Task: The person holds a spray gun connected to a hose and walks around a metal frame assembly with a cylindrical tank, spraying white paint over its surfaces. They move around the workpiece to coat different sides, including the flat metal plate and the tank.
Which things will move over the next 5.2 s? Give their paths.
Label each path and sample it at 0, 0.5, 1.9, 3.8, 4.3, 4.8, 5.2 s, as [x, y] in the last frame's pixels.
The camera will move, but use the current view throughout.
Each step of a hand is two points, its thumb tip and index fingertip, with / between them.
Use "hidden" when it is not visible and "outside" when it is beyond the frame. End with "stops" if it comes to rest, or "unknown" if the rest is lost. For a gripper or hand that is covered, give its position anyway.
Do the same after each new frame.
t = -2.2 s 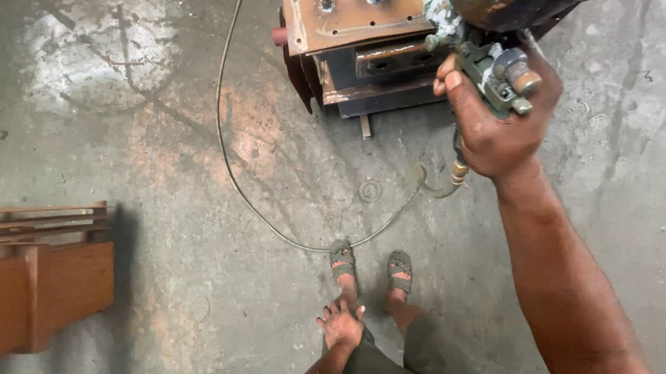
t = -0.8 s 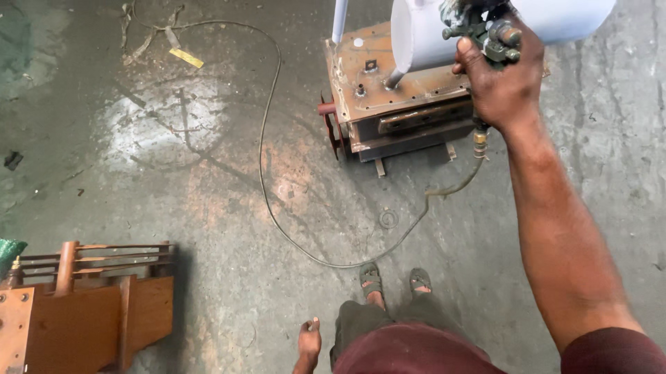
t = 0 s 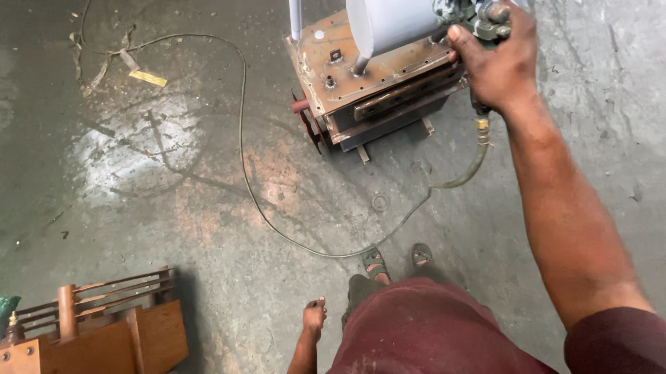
paint spray gun with green-lidded cup and hose: [479, 19] [558, 3] outside hidden hidden outside [582, 139]
left hand: [326, 289]/[328, 297] [331, 278]/[332, 287] [311, 213]/[311, 221] [318, 219]/[317, 227] [318, 209]/[317, 216] [302, 214]/[302, 222] [312, 193]/[308, 202]
right hand: [457, 28]/[476, 15] outside/[527, 1] outside unknown

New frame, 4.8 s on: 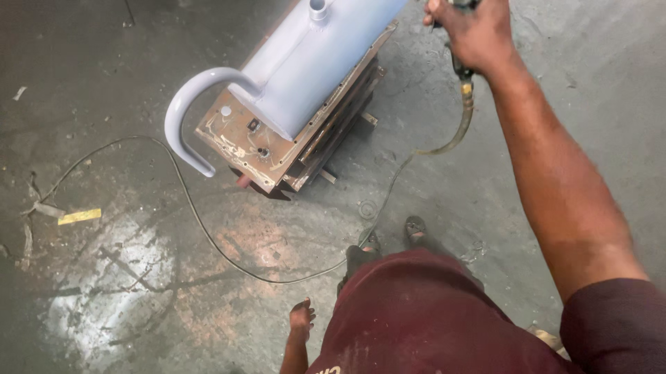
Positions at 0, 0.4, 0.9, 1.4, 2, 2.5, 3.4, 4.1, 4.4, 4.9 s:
paint spray gun with green-lidded cup and hose: [461, 8] [548, 151] outside outside outside outside outside outside outside outside
left hand: [310, 290]/[313, 295] [307, 265]/[308, 272] [363, 266]/[355, 265] [401, 314]/[391, 305] [462, 291]/[448, 283] [510, 291]/[493, 282] [510, 292]/[495, 289] [614, 231]/[591, 223] [613, 250]/[590, 241] [602, 267]/[580, 256]
right hand: [437, 17]/[435, 14] [503, 180]/[509, 172] outside outside outside outside outside outside outside outside

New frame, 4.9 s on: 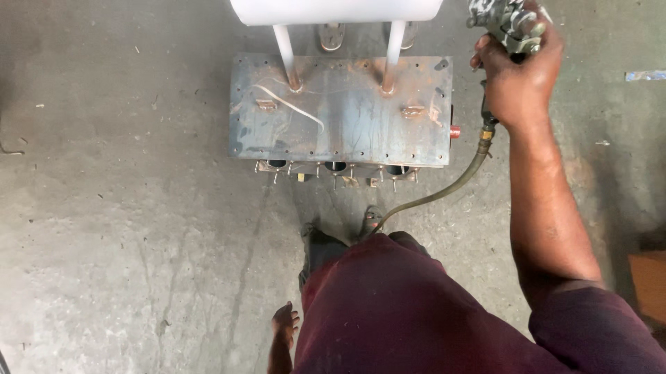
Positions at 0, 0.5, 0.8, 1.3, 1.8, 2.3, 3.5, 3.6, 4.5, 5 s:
paint spray gun with green-lidded cup and hose: [510, 23] [430, 41] [419, 36] [400, 37] [365, 39] [327, 24] [301, 14] [285, 13] [269, 26] [251, 30]
left hand: [290, 295]/[293, 299] [243, 264]/[245, 266] [218, 272]/[223, 277] [226, 244]/[231, 247] [221, 251]/[226, 255] [220, 247]/[226, 251] [213, 259]/[219, 262] [213, 259]/[219, 263] [207, 258]/[213, 262] [207, 254]/[213, 257]
right hand: [484, 43]/[505, 6] [406, 70]/[426, 38] [397, 60]/[416, 25] [380, 57]/[401, 16] [348, 59]/[370, 23] [310, 44]/[321, 18] [280, 11]/[283, 2] [268, 14]/[274, 6] [254, 33]/[258, 30] [237, 40]/[239, 30]

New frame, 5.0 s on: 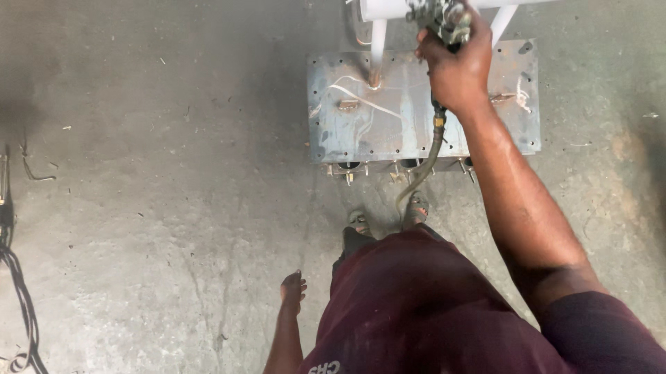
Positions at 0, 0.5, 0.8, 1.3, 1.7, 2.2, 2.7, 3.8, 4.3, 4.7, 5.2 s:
paint spray gun with green-lidded cup and hose: [443, 19] [436, 24] [445, 22] [468, 55] [504, 65] [513, 76] [532, 92] [560, 95] [574, 84] [576, 82] [580, 76]
left hand: [301, 265]/[303, 267] [298, 274]/[302, 277] [299, 274]/[302, 277] [296, 281]/[299, 284] [297, 276]/[299, 279] [293, 268]/[294, 271] [294, 262]/[293, 266] [294, 261]/[293, 264] [296, 255]/[295, 259] stops
right hand: [420, 31]/[426, 20] [415, 33]/[421, 27] [416, 25]/[422, 18] [446, 74]/[471, 44] [476, 79]/[488, 63] [489, 90]/[502, 72] [501, 105]/[514, 95] [530, 102]/[544, 91] [540, 92]/[554, 82] [542, 90]/[556, 80] [550, 92]/[576, 72]

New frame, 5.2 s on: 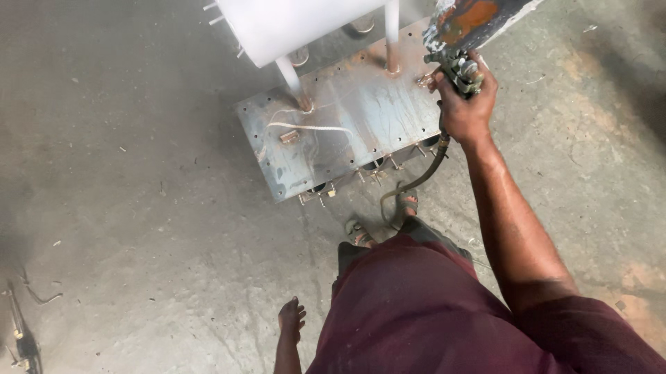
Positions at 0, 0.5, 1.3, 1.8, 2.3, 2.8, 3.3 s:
paint spray gun with green-lidded cup and hose: [462, 50] [474, 48] [507, 27] [496, 23] [492, 28] outside hidden
left hand: [296, 290]/[297, 294] [295, 287]/[296, 290] [299, 279]/[298, 284] [303, 276]/[303, 281] [301, 276]/[300, 281] [305, 276]/[305, 281] [319, 258]/[319, 264]
right hand: [443, 73]/[457, 48] [449, 67]/[457, 52] [486, 41]/[502, 11] [479, 38]/[500, 9] [476, 42]/[489, 15] outside unknown

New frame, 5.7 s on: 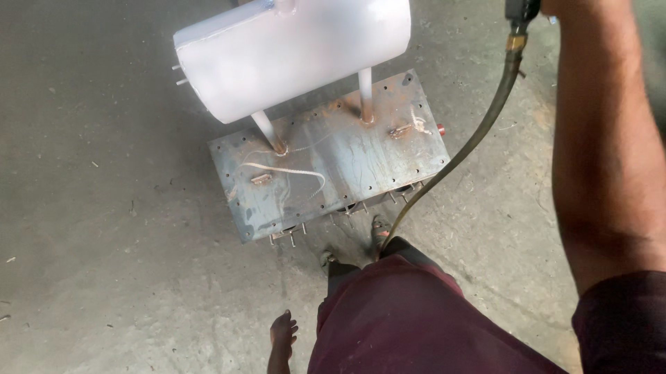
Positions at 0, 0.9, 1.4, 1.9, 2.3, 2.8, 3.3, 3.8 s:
paint spray gun with green-lidded cup and hose: hidden hidden hidden [546, 34] [470, 185] [415, 205] [410, 220] [386, 185]
left hand: [290, 303]/[291, 307] [284, 298]/[287, 303] [284, 295]/[283, 300] [281, 302]/[280, 305] [268, 329]/[269, 334] [257, 337]/[259, 338] outside [221, 348]/[215, 350]

